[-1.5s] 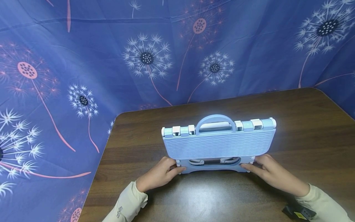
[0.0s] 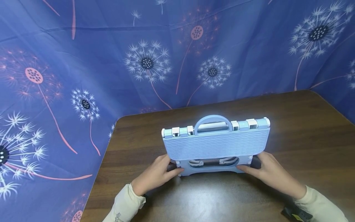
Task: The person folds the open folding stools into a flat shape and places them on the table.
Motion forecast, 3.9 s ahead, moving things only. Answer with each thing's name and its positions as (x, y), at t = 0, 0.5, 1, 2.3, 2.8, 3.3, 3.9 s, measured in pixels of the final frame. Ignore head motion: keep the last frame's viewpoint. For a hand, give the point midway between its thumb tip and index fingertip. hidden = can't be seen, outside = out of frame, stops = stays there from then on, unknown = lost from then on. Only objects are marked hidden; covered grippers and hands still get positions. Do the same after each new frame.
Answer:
right hand: (243, 155) (243, 156) (244, 156) (244, 155) (244, 155) (245, 156) (247, 162)

